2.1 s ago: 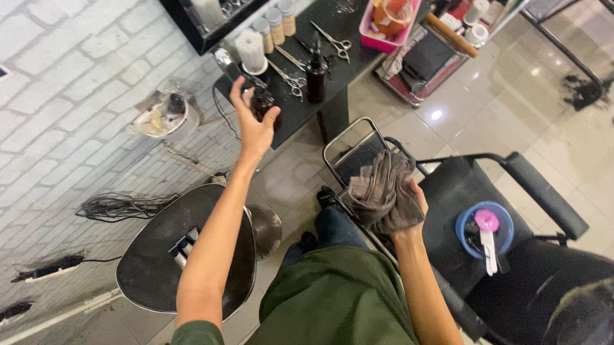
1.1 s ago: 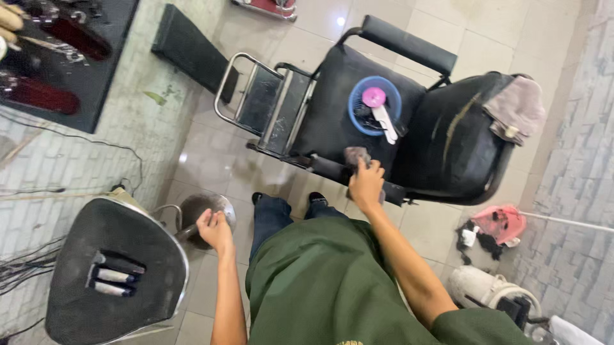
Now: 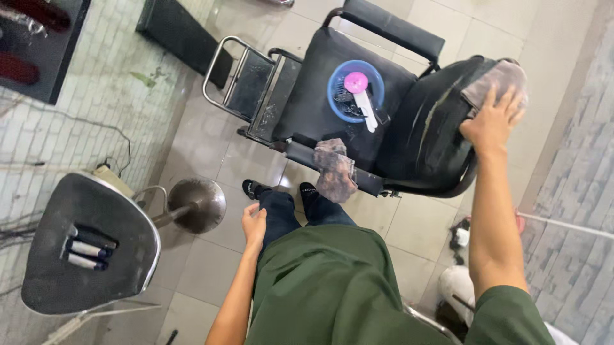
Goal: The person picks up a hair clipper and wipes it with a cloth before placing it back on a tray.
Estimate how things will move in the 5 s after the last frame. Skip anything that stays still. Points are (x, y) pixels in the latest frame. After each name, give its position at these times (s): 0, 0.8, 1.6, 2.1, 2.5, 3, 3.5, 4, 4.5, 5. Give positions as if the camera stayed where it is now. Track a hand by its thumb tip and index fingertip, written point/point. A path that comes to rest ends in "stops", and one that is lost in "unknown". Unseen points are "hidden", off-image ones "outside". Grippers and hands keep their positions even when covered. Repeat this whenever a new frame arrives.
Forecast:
light pinkish-gray cloth: (496, 88) (284, 140) (20, 245) (54, 148) (95, 109) (107, 116) outside outside outside outside
amber spray bottle: (38, 11) (38, 11) (38, 11) (38, 11) (18, 34) (7, 68) (63, 196) (98, 233) (101, 243) (79, 240)
left hand: (263, 210)/(257, 205) (234, 221)/(231, 217) (118, 207)/(123, 200) (71, 118)/(63, 110) (27, 42)/outside outside (51, 201)/(22, 178) (87, 249)/(54, 211) (88, 261)/(63, 225) (73, 255)/(28, 236)
right hand: (472, 124)/(499, 82) (339, 119)/(327, 106) (154, 182)/(149, 181) (178, 119)/(168, 117) (206, 97)/(197, 91) (211, 103)/(204, 100) (142, 117)/(136, 111) (88, 121)/(83, 118) (82, 125)/(77, 123) (104, 128)/(101, 124)

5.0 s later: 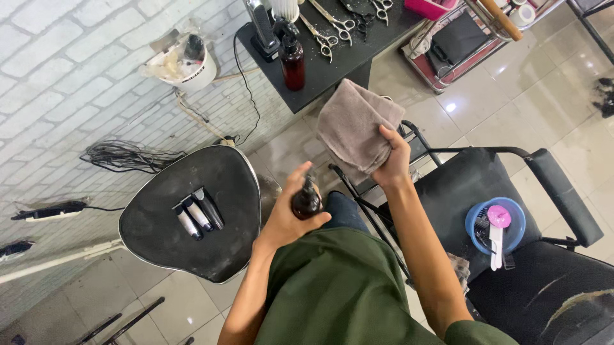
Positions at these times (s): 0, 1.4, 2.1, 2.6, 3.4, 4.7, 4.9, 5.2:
light pinkish-gray cloth: (357, 127) (426, 161) (407, 153) (370, 132) (359, 144) (336, 223) (339, 231) (344, 232)
amber spray bottle: (306, 199) (343, 31) (350, 39) stops
left hand: (329, 218)/(317, 184) (362, 40)/(344, 9) (332, 139)/(319, 129) (304, 79)/(280, 65) (286, 192)/(271, 188) (220, 213)/(203, 209) (219, 210)/(202, 206) (219, 205)/(199, 201)
right hand: (384, 128)/(368, 118) (451, 157)/(433, 150) (429, 143)/(413, 142) (382, 126)/(373, 122) (357, 133)/(351, 129) (358, 204)/(336, 201) (364, 211)/(336, 208) (366, 214)/(343, 210)

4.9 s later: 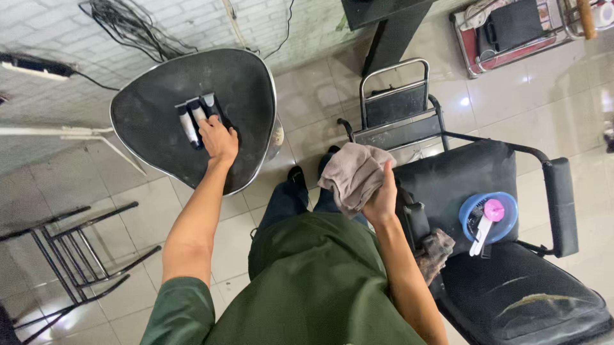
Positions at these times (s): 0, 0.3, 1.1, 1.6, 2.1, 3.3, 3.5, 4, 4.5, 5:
light pinkish-gray cloth: (355, 176) (359, 181) (359, 185) (342, 177) (301, 196) (308, 210) (307, 214) (310, 205) (321, 185) (296, 183)
black hair clipper: (213, 109) (213, 109) (223, 113) (253, 142) (285, 156) (287, 174) (288, 175) (284, 174) (289, 175) (265, 173)
left hand: (232, 128)/(216, 118) (233, 125)/(213, 113) (235, 122)/(219, 124) (248, 148)/(259, 145) (272, 171)/(287, 152) (265, 172)/(287, 156) (268, 178)/(286, 162) (271, 184)/(286, 162) (288, 186)/(292, 158) (255, 183)/(267, 158)
right hand: (389, 162)/(358, 154) (389, 167)/(364, 159) (384, 175)/(366, 167) (334, 176)/(338, 164) (302, 194)/(287, 177) (300, 204)/(288, 194) (296, 210)/(284, 201) (304, 203)/(292, 193) (316, 187)/(305, 173) (301, 182)/(282, 170)

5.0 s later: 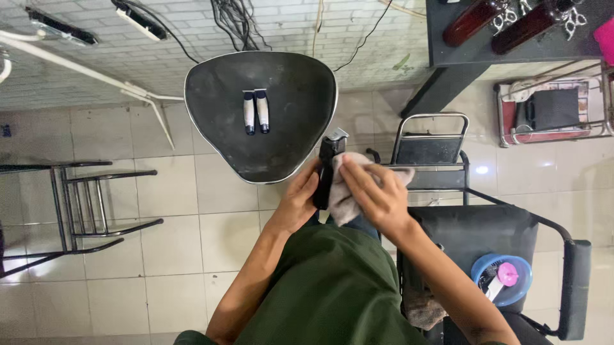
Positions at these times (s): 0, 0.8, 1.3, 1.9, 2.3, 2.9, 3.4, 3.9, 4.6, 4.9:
light pinkish-gray cloth: (353, 186) (348, 200) (355, 189) (347, 195) (345, 188) (337, 201) (332, 211) (335, 211) (343, 189) (334, 202)
black hair clipper: (328, 168) (324, 163) (328, 168) (327, 169) (324, 172) (318, 174) (319, 169) (317, 170) (322, 175) (316, 172)
left hand: (314, 174)/(328, 156) (308, 168)/(323, 150) (318, 177)/(328, 154) (311, 170)/(326, 154) (312, 174)/(322, 154) (316, 190)/(312, 161) (303, 172)/(315, 154) (305, 175)/(317, 155) (312, 180)/(321, 155) (302, 174)/(311, 153)
right hand: (355, 187)/(346, 170) (344, 196)/(328, 182) (350, 189)/(342, 175) (346, 189)/(336, 175) (346, 185)/(336, 170) (341, 198)/(328, 182) (325, 207)/(314, 198) (330, 209)/(317, 199) (340, 185)/(330, 170) (332, 199)/(316, 186)

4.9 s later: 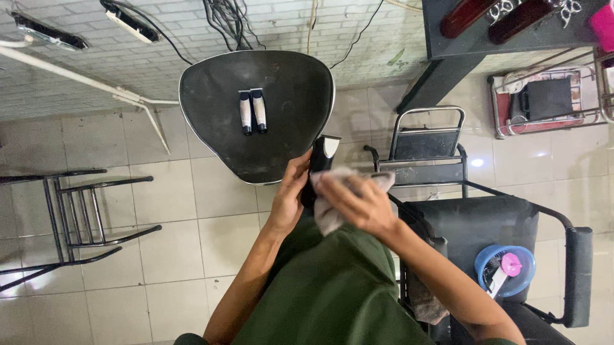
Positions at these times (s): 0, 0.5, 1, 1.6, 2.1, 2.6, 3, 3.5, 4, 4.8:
light pinkish-gray cloth: (339, 199) (336, 192) (335, 191) (320, 222) (369, 190) (381, 190) stops
black hair clipper: (319, 170) (316, 173) (316, 172) (307, 160) (293, 141) (282, 121) (283, 112) (278, 112) stops
left hand: (304, 173)/(312, 151) (302, 179)/(306, 158) (299, 179)/(307, 156) (302, 174)/(297, 148) (297, 151)/(291, 134) (287, 129)/(279, 122) (290, 121)/(278, 112) (285, 112)/(273, 101) (275, 106)/(263, 101) (264, 115)/(249, 103)
right hand: (336, 196)/(319, 184) (338, 191)/(321, 177) (337, 194)/(323, 174) (321, 221)/(305, 204) (366, 198)/(362, 175) (382, 196)/(377, 175) (380, 194)/(378, 177) (385, 197)/(381, 180) stops

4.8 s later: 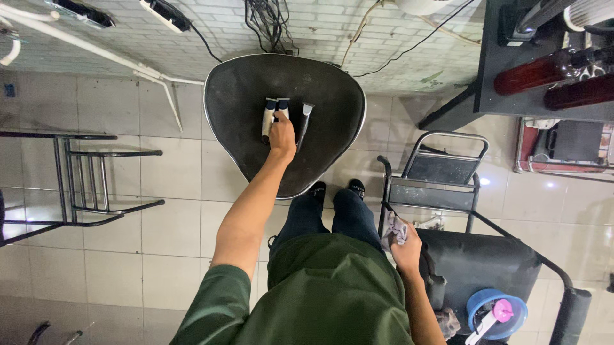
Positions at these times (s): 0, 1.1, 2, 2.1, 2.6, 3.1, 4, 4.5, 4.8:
light pinkish-gray cloth: (395, 231) (388, 220) (343, 253) (349, 258) (360, 262) (355, 265) (347, 274) (351, 271) (371, 241)
navy and silver hair clipper: (283, 115) (269, 141) (327, 188) (332, 191) (340, 194) (336, 194) (335, 197) (332, 199) (335, 203)
left hand: (287, 126)/(274, 112) (276, 156)/(277, 153) (310, 207)/(330, 194) (312, 209)/(330, 190) (325, 218)/(340, 191) (318, 219)/(337, 192) (316, 220)/(339, 197) (314, 218)/(336, 190) (329, 223)/(343, 196)
right hand: (397, 237)/(395, 219) (386, 221)/(389, 212) (339, 241)/(329, 231) (334, 244)/(323, 241) (342, 255)/(333, 251) (339, 257)/(329, 251) (342, 262)/(330, 257) (344, 260)/(336, 254) (370, 233)/(365, 222)

